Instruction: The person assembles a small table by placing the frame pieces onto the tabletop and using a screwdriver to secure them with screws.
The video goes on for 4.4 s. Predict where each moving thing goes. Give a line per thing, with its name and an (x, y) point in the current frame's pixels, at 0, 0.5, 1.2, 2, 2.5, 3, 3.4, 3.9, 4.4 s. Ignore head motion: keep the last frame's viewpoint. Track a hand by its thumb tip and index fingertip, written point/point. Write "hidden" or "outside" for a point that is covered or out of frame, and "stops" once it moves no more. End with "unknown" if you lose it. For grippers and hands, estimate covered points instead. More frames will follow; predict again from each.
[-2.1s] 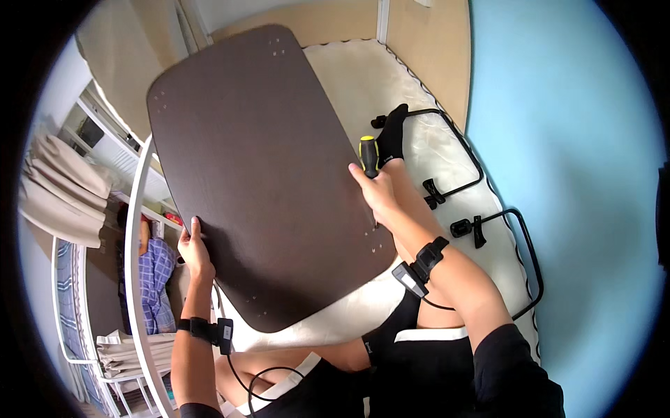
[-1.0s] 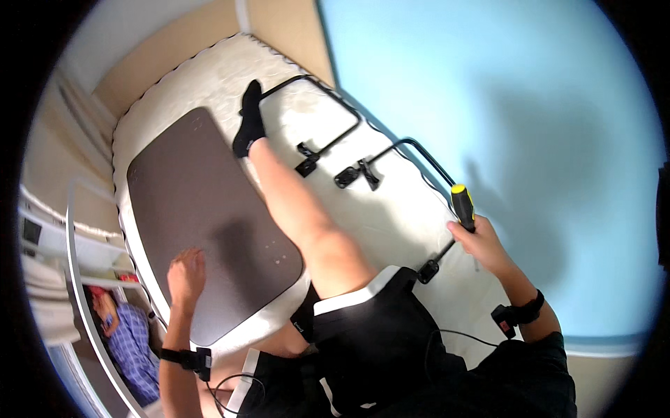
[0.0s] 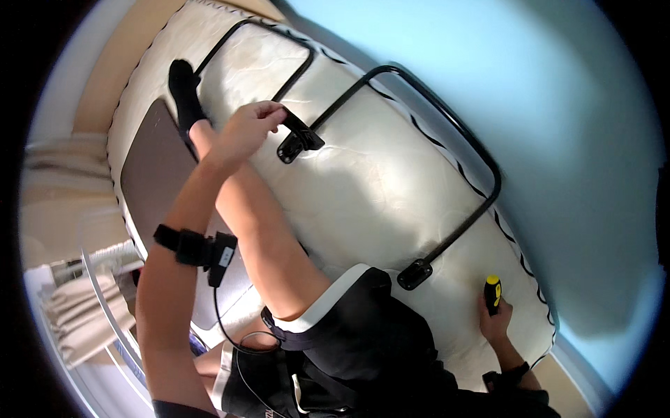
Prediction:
black and yellow screwdriver: (492, 297) (503, 283) (468, 247) hidden outside (203, 324) (138, 239) (175, 197) (202, 191)
black U-shaped table leg frame: (454, 117) (454, 117) (444, 119) (508, 222) (151, 308) (100, 337) (90, 254) (136, 221) (159, 223)
curved black plastic piece: (301, 129) (175, 199) (175, 241) stops
left hand: (284, 111)/(287, 115) (166, 211)/(171, 209) (158, 291)/(162, 282) (176, 347)/(180, 342) (180, 384)/(187, 369) (104, 365)/(110, 356) (92, 298)/(96, 285) (169, 288)/(166, 284) (187, 295)/(187, 298)
right hand: (480, 298)/(485, 306) (489, 290)/(492, 294) (474, 242)/(482, 246) unknown

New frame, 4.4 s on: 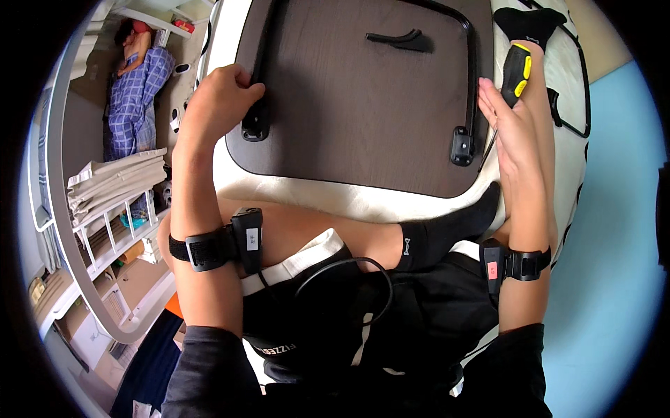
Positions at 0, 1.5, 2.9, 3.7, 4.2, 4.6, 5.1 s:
black and yellow screwdriver: (513, 86) (510, 85) (494, 88) (480, 84) (483, 84) (490, 82) (521, 90)
black U-shaped table leg frame: (419, 3) (264, 32) stops
curved black plastic piece: (400, 41) (410, 50) (404, 60) (419, 77) (408, 66) (394, 48) (370, 37)
left hand: (258, 88)/(244, 91) (385, 67)/(380, 59) (375, 74)/(375, 43) (402, 91)/(399, 67) (401, 91)/(393, 71) (401, 76)/(382, 67) (351, 50)/(334, 32)
right hand: (487, 79)/(478, 80) (490, 74)/(472, 71) (478, 74)/(458, 71) (465, 76)/(446, 68) (462, 80)/(439, 60) (475, 73)/(451, 58) (513, 74)/(495, 70)

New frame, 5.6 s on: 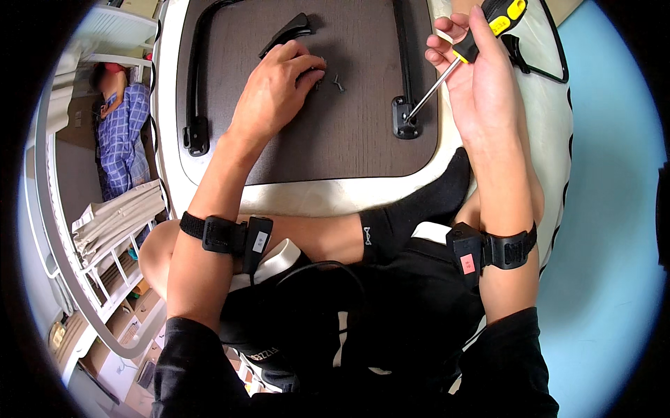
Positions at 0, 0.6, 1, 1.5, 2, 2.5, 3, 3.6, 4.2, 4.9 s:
black and yellow screwdriver: (476, 38) (481, 41) (476, 38) (489, 36) (485, 34) (498, 36) (528, 52) (465, 36) (442, 51) (469, 53)
black U-shaped table leg frame: (195, 57) (195, 57) (195, 57) (195, 57) (195, 57) (195, 57) (195, 57) (195, 57) (195, 57) (202, 78)
small silver screw: hidden hidden hidden (347, 47) (357, 60) (373, 59) (412, 78) (405, 90) hidden hidden
left hand: (319, 73)/(320, 64) (325, 72)/(324, 62) (326, 77)/(325, 68) (344, 57)/(344, 44) (354, 68)/(357, 55) (370, 70)/(371, 58) (401, 83)/(410, 73) (400, 98)/(400, 85) (398, 131)/(400, 86) (401, 140)/(407, 91)
right hand: (478, 8)/(457, 21) (506, 14)/(466, 21) (505, 13)/(469, 21) (495, 21)/(475, 18) (492, 13)/(477, 14) (508, 13)/(501, 16) (533, 42)/(514, 31) (432, 35)/(449, 15) (413, 51)/(432, 28) (424, 70)/(435, 59)

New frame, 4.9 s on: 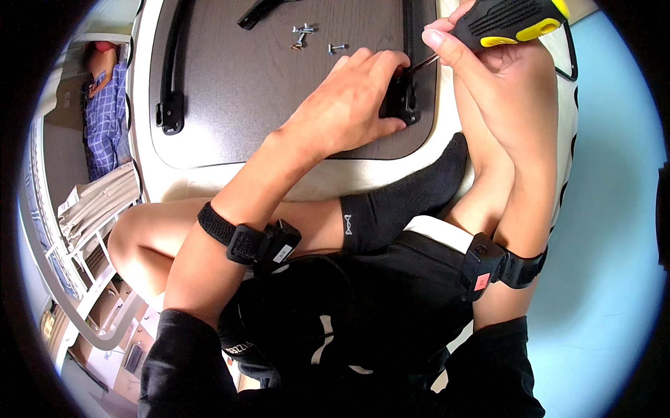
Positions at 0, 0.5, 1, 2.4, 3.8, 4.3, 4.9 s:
black and yellow screwdriver: (490, 25) (494, 27) (493, 30) (496, 38) (452, 31) (433, 29) (445, 35)
black U-shaped table leg frame: (171, 47) (172, 46) (171, 50) (190, 29) stops
left hand: (396, 121)/(407, 65) (395, 118)/(405, 66) (397, 117)/(408, 64) (417, 78)/(416, 61) (383, 113)/(390, 63) (389, 119)/(394, 67) (385, 123)/(403, 70)
right hand: (432, 38)/(446, 27) (432, 38)/(446, 28) (434, 47)/(451, 33) (473, 40)/outside (482, 23)/outside (448, 57)/outside (472, 78)/(490, 15)

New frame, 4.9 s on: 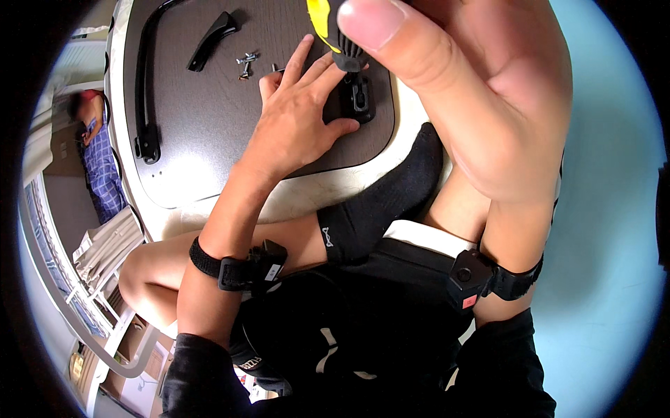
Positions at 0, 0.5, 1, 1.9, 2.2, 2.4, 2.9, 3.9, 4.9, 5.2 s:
black and yellow screwdriver: (335, 33) (340, 26) (338, 19) (354, 18) (349, 11) (357, 9) (367, 9) (364, 13) (362, 25) (361, 14)
left hand: (352, 129)/(356, 71) (358, 127)/(357, 67) (353, 124)/(354, 69) (356, 120)/(351, 65) (347, 111)/(342, 59) (348, 114)/(346, 62) (347, 120)/(346, 68) stops
right hand: (374, 71)/outside (388, 56)/outside (373, 50)/outside (400, 15)/outside (396, 12)/outside (411, 5)/outside (414, 4)/outside (411, 4)/outside (374, 20)/outside (385, 7)/outside

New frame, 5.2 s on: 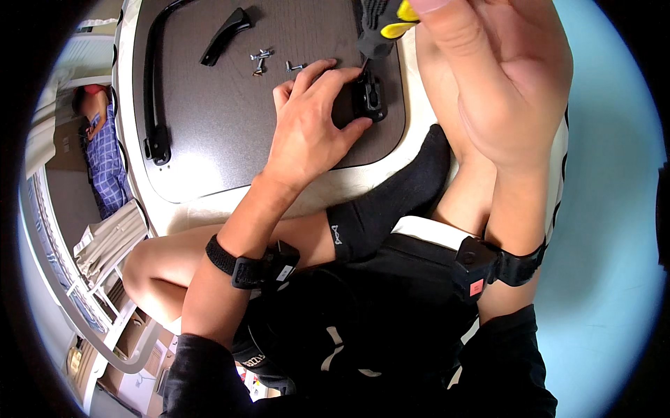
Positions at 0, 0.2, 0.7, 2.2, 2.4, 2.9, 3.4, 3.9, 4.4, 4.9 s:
black and yellow screwdriver: (383, 23) (382, 23) (401, 22) (399, 21) (369, 26) (368, 9) (393, 8) (366, 16) (350, 58) (356, 41)
right hand: (408, 19)/outside (408, 17)/outside (385, 14)/outside outside outside outside outside outside (381, 8)/outside (305, 3)/outside

